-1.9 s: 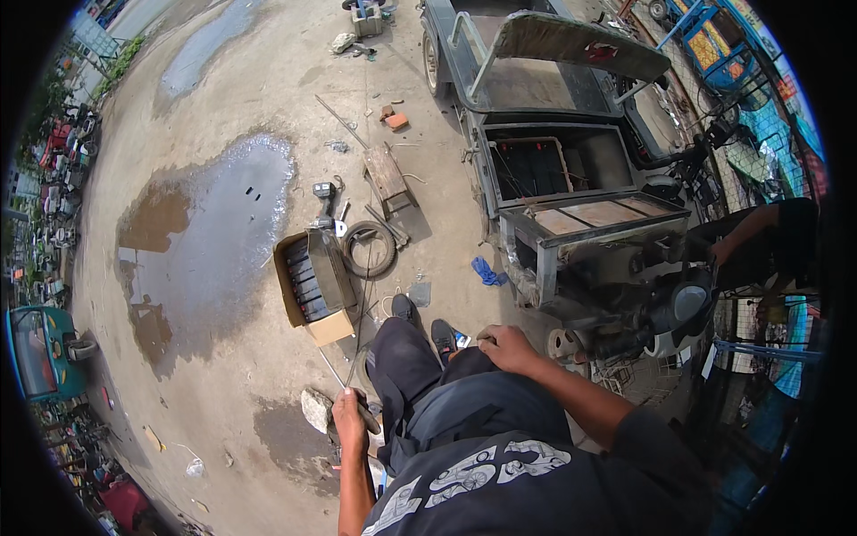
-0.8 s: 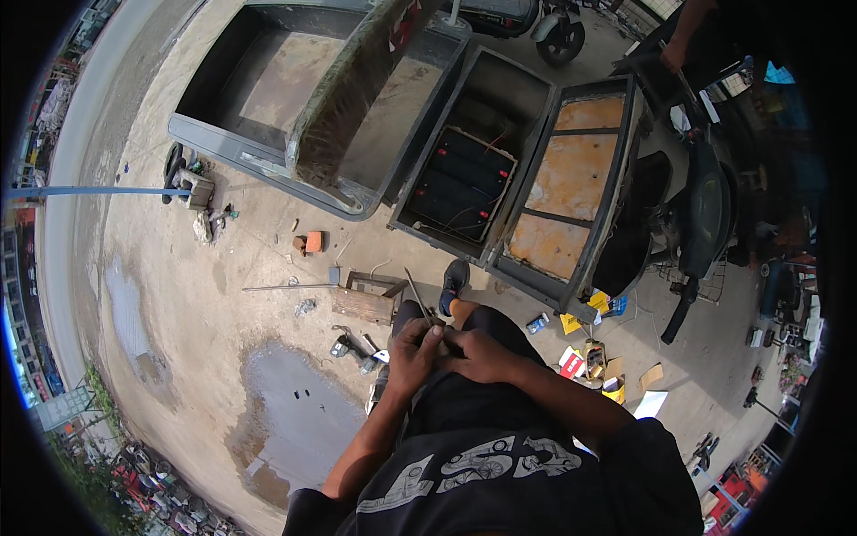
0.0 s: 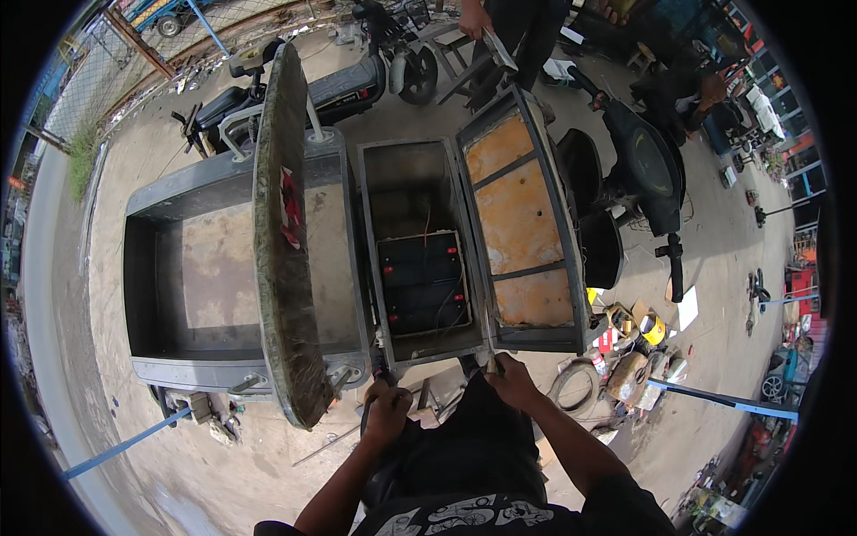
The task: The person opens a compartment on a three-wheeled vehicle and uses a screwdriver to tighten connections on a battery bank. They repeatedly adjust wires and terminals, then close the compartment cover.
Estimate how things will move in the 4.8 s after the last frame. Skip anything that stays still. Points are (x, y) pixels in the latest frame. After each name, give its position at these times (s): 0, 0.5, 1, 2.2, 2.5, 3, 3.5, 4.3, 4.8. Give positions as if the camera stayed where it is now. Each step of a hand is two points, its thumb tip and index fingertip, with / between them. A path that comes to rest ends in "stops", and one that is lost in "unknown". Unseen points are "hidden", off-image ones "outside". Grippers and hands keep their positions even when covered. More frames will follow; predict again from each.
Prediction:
long screwdriver with white handle: (489, 348) (459, 301) (442, 309) (444, 300) (443, 300) (444, 302) (447, 293) (422, 249) (418, 253)
small wooden stool: (428, 398) (412, 418) (414, 435) (409, 388) (407, 390) (407, 405) (409, 391) hidden hidden
left hand: (409, 395)/(408, 394) (426, 418)/(419, 415) (426, 428)/(413, 421) (428, 417)/(429, 414) (428, 412)/(428, 410) (427, 409)/(424, 409) (424, 375)/(418, 373) (395, 336)/(394, 339) (411, 278)/(409, 276)
right hand: (486, 374)/(494, 362) (460, 325)/(468, 320) (456, 336)/(464, 332) (455, 327)/(463, 323) (454, 327)/(463, 325) (454, 333)/(463, 328) (457, 316)/(464, 317) (432, 272)/(434, 265) (425, 276)/(428, 271)

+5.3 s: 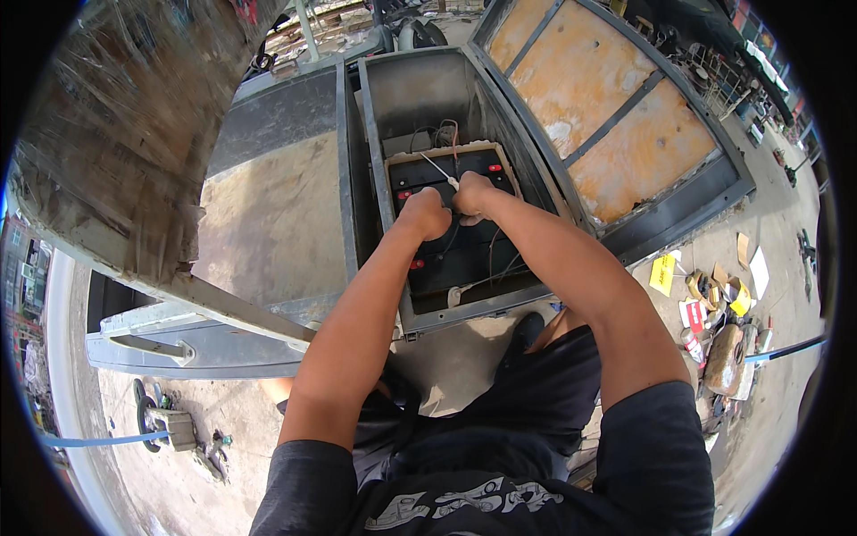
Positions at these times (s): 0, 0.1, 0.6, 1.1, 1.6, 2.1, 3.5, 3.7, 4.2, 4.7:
long screwdriver with white handle: (443, 174) (441, 174) (436, 151) (428, 154) (486, 144) (447, 214) (434, 223) (432, 225) (421, 222) (418, 226)
black battery wire: (455, 222) (455, 221) (446, 203) (440, 202) (437, 186) (445, 164) (443, 175) stops
left hand: (443, 214)/(435, 210) (444, 216)/(434, 212) (443, 215)/(431, 213) (432, 220)/(425, 212) (425, 221)/(422, 220) (432, 225)/(430, 224) (434, 231)/(431, 229) (434, 232)/(432, 230) (435, 230)/(433, 229) (436, 225)/(435, 224)
right hand: (458, 208)/(460, 205) (457, 205)/(458, 203) (444, 190)/(443, 188) (441, 186)/(446, 187) (492, 141)/(508, 134) (444, 227)/(452, 208) (436, 233)/(440, 213) (435, 235)/(441, 210) (429, 229)/(431, 207) (428, 230)/(435, 220)

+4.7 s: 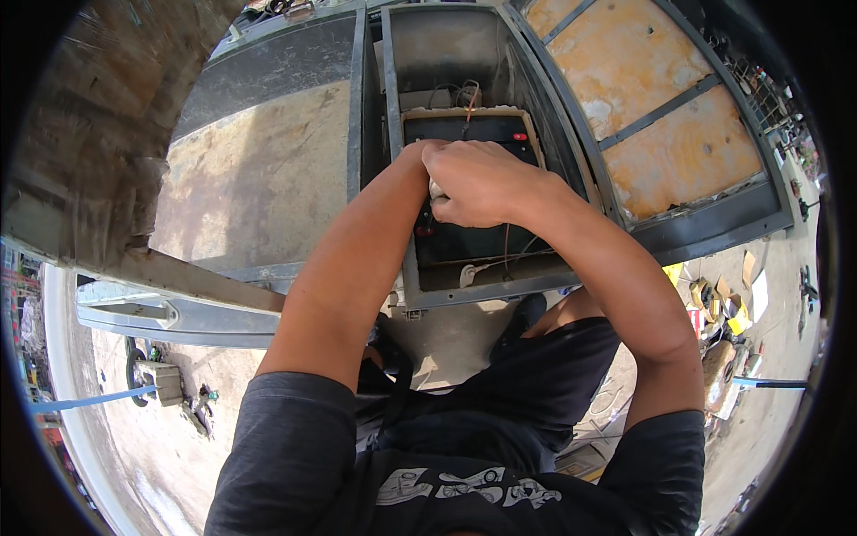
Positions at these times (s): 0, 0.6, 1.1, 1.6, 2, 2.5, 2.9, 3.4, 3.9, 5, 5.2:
left hand: (451, 189)/(449, 188) (454, 183)/(453, 182) (456, 173)/(455, 172) (461, 164)/(462, 164) (460, 158)/(461, 158) (459, 158)/(460, 157) (449, 173)/(445, 164) stops
right hand: (446, 196)/(455, 185) (436, 196)/(456, 179) (436, 199)/(452, 178) (422, 195)/(438, 173) (450, 189)/(441, 174) (437, 196)/(442, 177) (435, 205)/(437, 185) (428, 210)/(443, 185) (430, 197)/(444, 181) (433, 195)/(440, 172) (451, 198)/(450, 176)

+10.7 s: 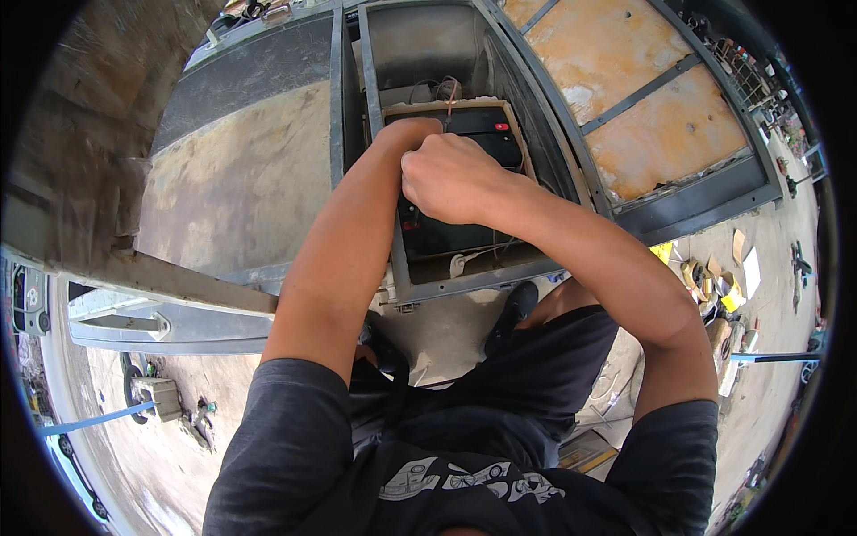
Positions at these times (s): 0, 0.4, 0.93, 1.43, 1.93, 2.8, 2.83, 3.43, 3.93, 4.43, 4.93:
left hand: (435, 150)/(436, 155) (438, 141)/(435, 141) (400, 123)/(396, 140) (373, 201)/(372, 212) (362, 209)/(364, 218) (369, 220)/(372, 231) (370, 220)/(373, 231) (378, 223)/(378, 234) (383, 234)/(381, 249) stops
right hand: (416, 184)/(431, 184) (411, 187)/(426, 185) (410, 186)/(416, 185) (410, 188)/(416, 184) (409, 186)/(412, 184) (362, 165)/(368, 181) (360, 163)/(366, 179) (371, 147)/(373, 157) (360, 156)/(366, 178) (375, 141)/(377, 162) (369, 147)/(367, 167)

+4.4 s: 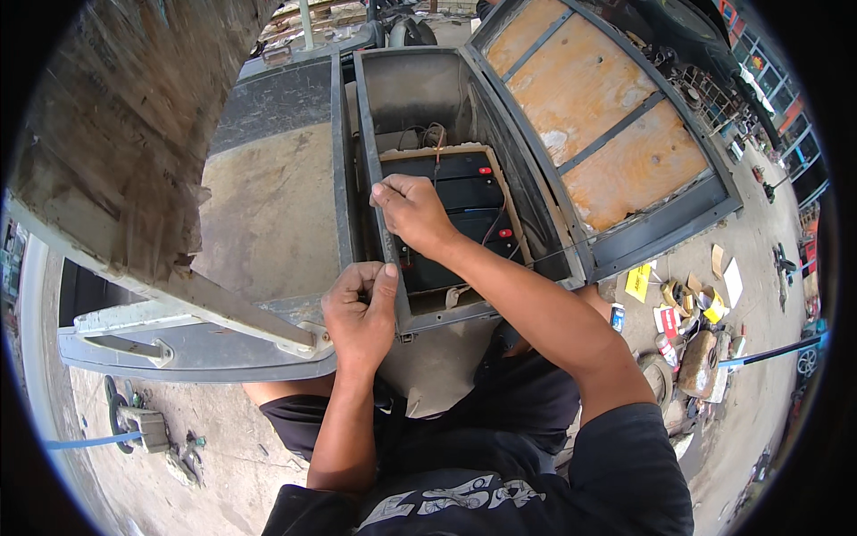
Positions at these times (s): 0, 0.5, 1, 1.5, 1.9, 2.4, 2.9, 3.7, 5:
right hand: (374, 187)/(376, 206) (369, 193)/(366, 211) (366, 193)/(363, 204) (363, 188)/(363, 209) (370, 180)/(368, 194) (359, 204)/(357, 218) (376, 181)/(373, 198) (364, 192)/(364, 210) (377, 188)/(381, 198)

